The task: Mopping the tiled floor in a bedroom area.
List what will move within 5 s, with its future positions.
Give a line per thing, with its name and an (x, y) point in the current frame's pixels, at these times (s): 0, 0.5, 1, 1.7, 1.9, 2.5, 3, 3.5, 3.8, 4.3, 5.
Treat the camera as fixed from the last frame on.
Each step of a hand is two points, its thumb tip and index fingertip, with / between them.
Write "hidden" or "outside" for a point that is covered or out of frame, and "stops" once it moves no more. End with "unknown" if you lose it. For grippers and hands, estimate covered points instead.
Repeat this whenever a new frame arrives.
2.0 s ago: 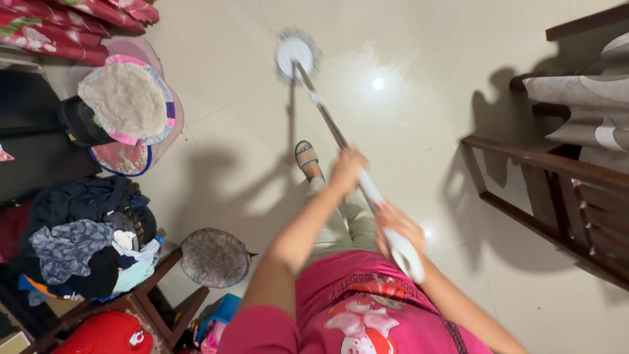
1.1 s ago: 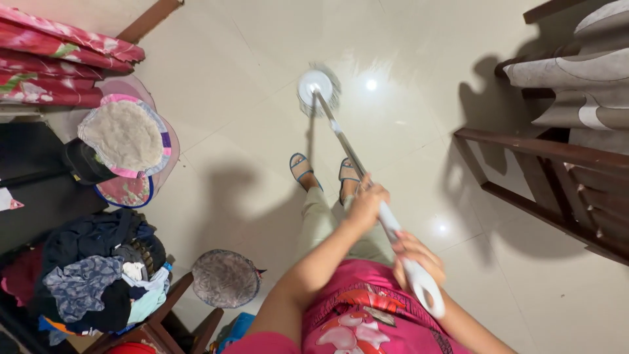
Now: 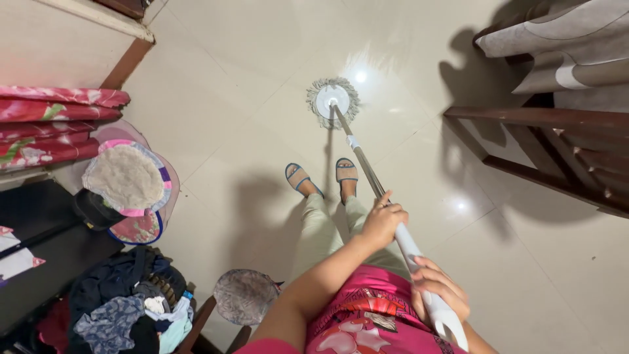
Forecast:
spin mop with metal pole and white grip: (375, 184) (394, 186) (412, 174) (435, 205) (453, 142) (469, 162) (463, 203) (461, 246) (466, 200) (465, 233) (446, 233)
left hand: (396, 225)/(403, 224) (406, 235)/(413, 232) (419, 209)/(417, 215) (422, 248)/(433, 248) (439, 171)/(438, 172) (446, 188)/(446, 191) (441, 227)/(446, 228) (436, 270)/(441, 273) (437, 217)/(440, 219) (447, 242)/(449, 243) (445, 247)/(448, 246)
right hand: (415, 281)/(418, 283) (423, 285)/(427, 288) (424, 268)/(429, 269) (451, 304)/(456, 308) (454, 221)/(463, 220) (450, 237)/(463, 238) (455, 286)/(468, 291) (477, 339)/(481, 339) (454, 276)/(464, 280) (463, 309)/(471, 310) (469, 317)/(477, 317)

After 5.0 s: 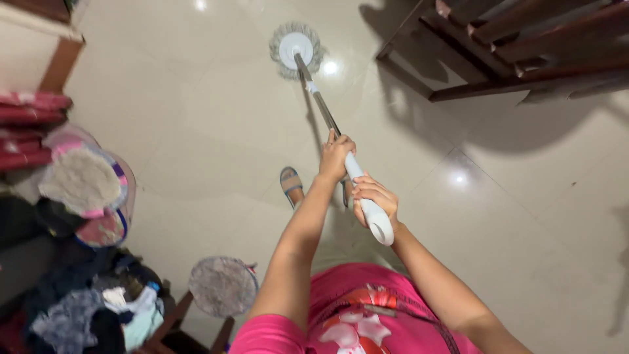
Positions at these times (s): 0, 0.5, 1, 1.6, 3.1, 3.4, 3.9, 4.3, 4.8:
spin mop with metal pole and white grip: (333, 128) (309, 149) (312, 177) (283, 189) (272, 151) (322, 187) (327, 180) (313, 158) (283, 125)
left hand: (353, 155)/(355, 153) (334, 169)/(333, 165) (348, 193)/(350, 190) (319, 204)/(324, 200) (310, 174)/(304, 170) (358, 214)/(357, 210) (361, 209)/(364, 207) (345, 183)/(347, 181) (317, 155)/(314, 150)
right hand: (359, 203)/(362, 199) (335, 206)/(335, 206) (356, 238)/(358, 240) (318, 249)/(321, 249) (308, 214)/(306, 209) (354, 252)/(356, 256) (360, 251)/(362, 252) (351, 221)/(354, 220) (314, 191)/(313, 188)

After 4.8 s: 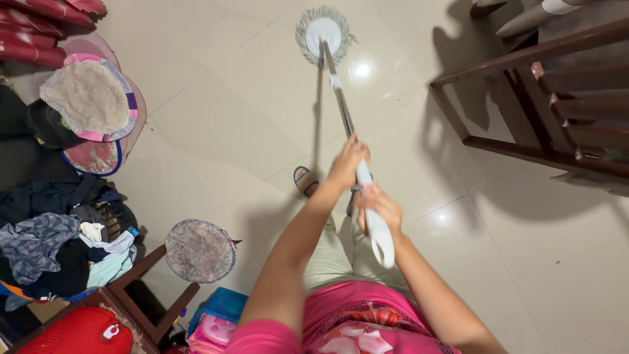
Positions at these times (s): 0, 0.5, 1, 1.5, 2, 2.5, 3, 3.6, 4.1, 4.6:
spin mop with metal pole and white grip: (350, 129) (342, 124) (379, 161) (393, 214) (398, 212) (421, 147) (428, 163) (439, 213) (471, 187) (452, 249)
left hand: (366, 168)/(366, 162) (359, 159)/(359, 159) (392, 191)/(397, 188) (405, 249)/(413, 247) (407, 254)/(411, 252) (413, 168)/(408, 173) (408, 187)/(408, 186) (412, 230)/(413, 233) (445, 203)/(448, 206) (419, 294)/(423, 289)
right hand: (364, 207)/(366, 204) (355, 200)/(359, 196) (401, 229)/(405, 224) (426, 295)/(427, 297) (416, 298)/(419, 304) (411, 231)/(417, 231) (393, 224)/(406, 222) (406, 273)/(420, 277) (439, 231)/(448, 229) (427, 322)/(433, 328)

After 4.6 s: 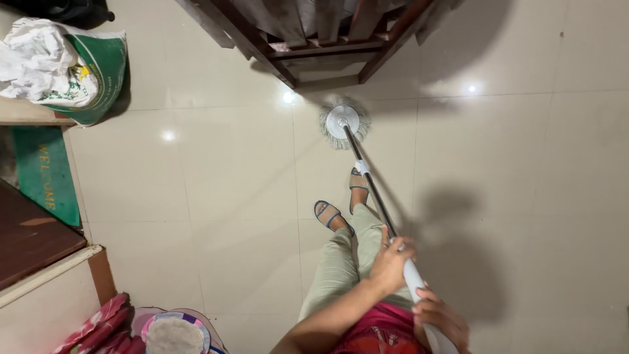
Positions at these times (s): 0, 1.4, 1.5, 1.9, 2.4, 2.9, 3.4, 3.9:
spin mop with metal pole and white grip: (386, 218) (470, 272) (447, 239) (484, 282) (502, 222) (471, 173) (488, 151) (532, 167)
left hand: (412, 272)/(411, 264) (485, 290)/(485, 287) (454, 248)/(456, 243) (511, 313)/(513, 309) (520, 228)/(521, 227) (496, 177)/(495, 176) (513, 149)/(513, 148) (563, 161)/(560, 156)
right hand: (412, 312)/(418, 314) (531, 353)/outside (496, 304)/(502, 308) outside (601, 302)/(611, 303) (578, 217)/(573, 211) (591, 179)/(599, 178) outside

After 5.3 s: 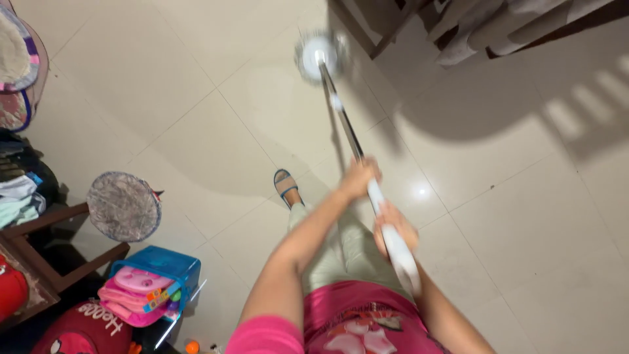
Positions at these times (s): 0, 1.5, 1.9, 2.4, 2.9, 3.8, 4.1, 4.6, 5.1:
spin mop with metal pole and white grip: (359, 154) (423, 211) (428, 154) (446, 179) (455, 204) (471, 173) (447, 236) (420, 226) (303, 152)
left hand: (376, 186)/(375, 184) (420, 245)/(422, 243) (417, 186)/(421, 183) (424, 205)/(426, 205) (429, 226)/(430, 225) (441, 198)/(445, 199) (428, 268)/(432, 269) (415, 254)/(418, 254) (323, 170)/(321, 167)
right hand: (381, 216)/(383, 215) (435, 286)/(440, 289) (429, 226)/(429, 211) (435, 242)/(443, 246) (447, 264)/(456, 271) (452, 233)/(463, 239) (455, 319)/(464, 323) (431, 304)/(431, 313) (324, 202)/(323, 199)

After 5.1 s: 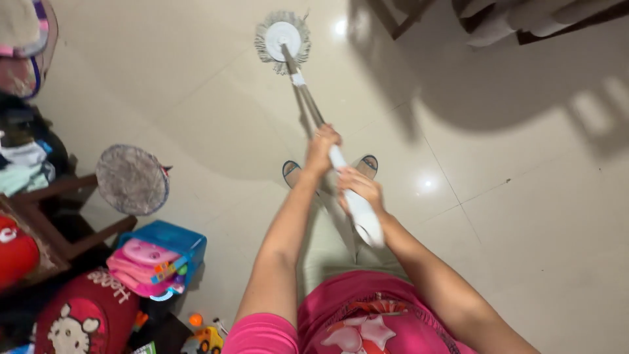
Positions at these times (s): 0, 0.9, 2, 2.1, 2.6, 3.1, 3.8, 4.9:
spin mop with metal pole and white grip: (321, 125) (307, 212) (273, 192) (293, 227) (283, 210) (301, 227) (338, 225) (378, 226)
left hand: (339, 147)/(338, 143) (339, 240)/(342, 238) (296, 209)/(299, 207) (320, 252)/(323, 251) (312, 220)/(313, 222) (324, 238)/(326, 237) (357, 243)/(357, 243) (392, 237)/(393, 238)
right hand: (343, 175)/(342, 174) (327, 298)/(331, 295) (300, 250)/(294, 238) (310, 309)/(312, 308) (308, 278)/(307, 278) (323, 294)/(323, 297) (360, 293)/(361, 295) (392, 297)/(397, 301)

